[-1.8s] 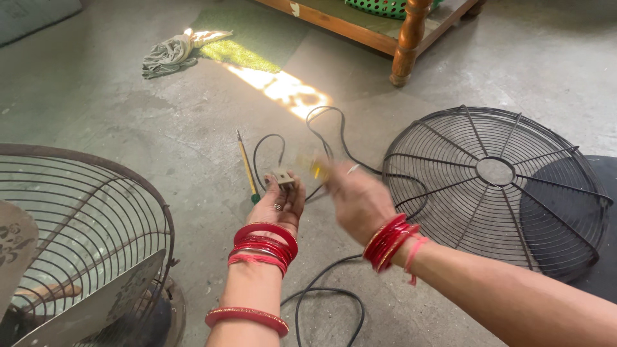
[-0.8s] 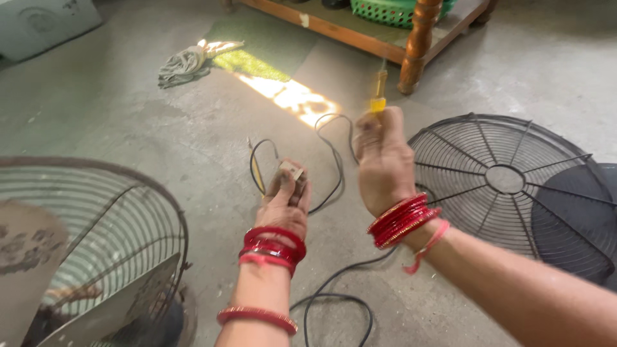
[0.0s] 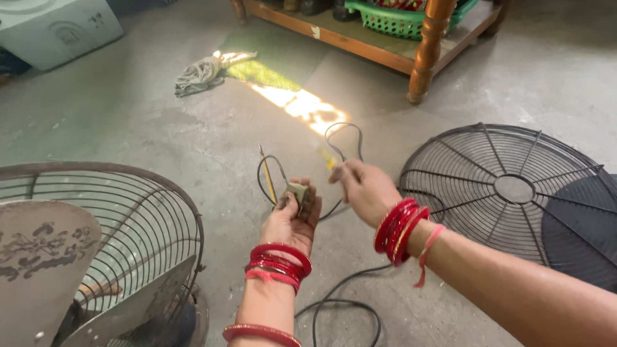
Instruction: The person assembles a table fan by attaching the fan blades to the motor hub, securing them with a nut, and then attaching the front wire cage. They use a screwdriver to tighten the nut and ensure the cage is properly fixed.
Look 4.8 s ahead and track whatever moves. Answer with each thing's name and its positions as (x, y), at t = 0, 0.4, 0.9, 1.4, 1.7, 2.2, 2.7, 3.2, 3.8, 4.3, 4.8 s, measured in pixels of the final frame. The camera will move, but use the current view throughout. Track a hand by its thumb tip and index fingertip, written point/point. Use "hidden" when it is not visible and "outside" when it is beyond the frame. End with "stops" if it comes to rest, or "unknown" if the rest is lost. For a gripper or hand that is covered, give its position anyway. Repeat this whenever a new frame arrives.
yellow-handled screwdriver: (330, 162) (321, 182) (308, 203) (346, 151) (329, 161) (305, 198) (318, 198) (346, 172) (420, 160) (503, 169) (503, 151)
beige plug with black cord: (295, 193) (301, 209) (302, 202) (299, 195) (300, 194) (297, 195) (306, 196) (332, 187) (362, 178) (358, 173) hidden
left hand: (288, 192)/(296, 181) (292, 181)/(295, 189) (285, 193)/(295, 178) (289, 194)/(294, 179) (288, 191)/(293, 173) (287, 187)/(291, 176) (290, 191)/(298, 186) (297, 194)/(293, 196) (365, 177)/(373, 183) (418, 190)/(408, 212) (373, 169)/(375, 169)
right hand: (340, 170)/(335, 183) (331, 186)/(327, 194) (321, 209)/(320, 206) (351, 167)/(346, 168) (336, 168)/(334, 166) (321, 205)/(329, 206) (325, 208)/(335, 211) (348, 186)/(351, 187) (413, 167)/(426, 176) (492, 179)/(515, 184) (477, 171)/(495, 172)

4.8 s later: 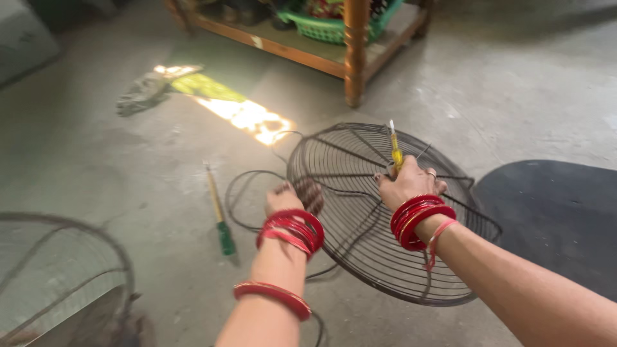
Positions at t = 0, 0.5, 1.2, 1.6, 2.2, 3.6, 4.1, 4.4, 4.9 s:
yellow-handled screwdriver: (397, 155) (132, 83) outside outside outside outside outside outside outside
round black front wire cage: (390, 200) outside hidden hidden hidden hidden hidden hidden hidden
left hand: (285, 185)/(289, 183) outside outside unknown
right hand: (376, 176)/(395, 175) (116, 126)/(191, 128) outside outside outside outside outside outside outside

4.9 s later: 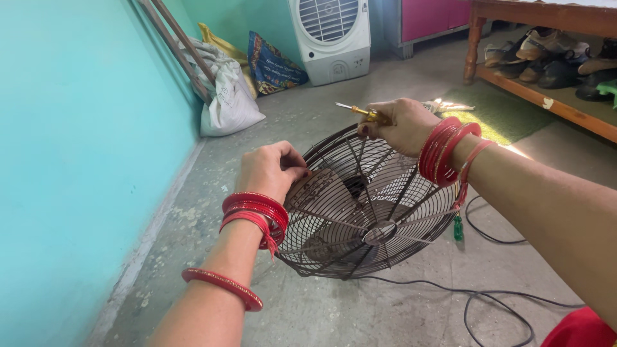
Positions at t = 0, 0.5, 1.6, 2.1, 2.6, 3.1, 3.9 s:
yellow-handled screwdriver: (370, 115) (370, 116) (383, 102) (466, 72) (481, 72) (456, 51) (423, 87)
round black front wire cage: (370, 214) (367, 216) (364, 231) (401, 216) (399, 211) (398, 205) (401, 210)
left hand: (302, 172)/(301, 165) (299, 171)/(301, 163) (346, 134)/(338, 137) (296, 119)/(309, 148) (318, 124)/(329, 144) (324, 120)/(330, 142) (288, 157)/(303, 163)
right hand: (361, 130)/(363, 131) (359, 132)/(363, 132) (377, 122)/(371, 123) (442, 91)/(442, 106) (461, 87)/(457, 106) (432, 75)/(426, 79) (411, 105)/(412, 115)

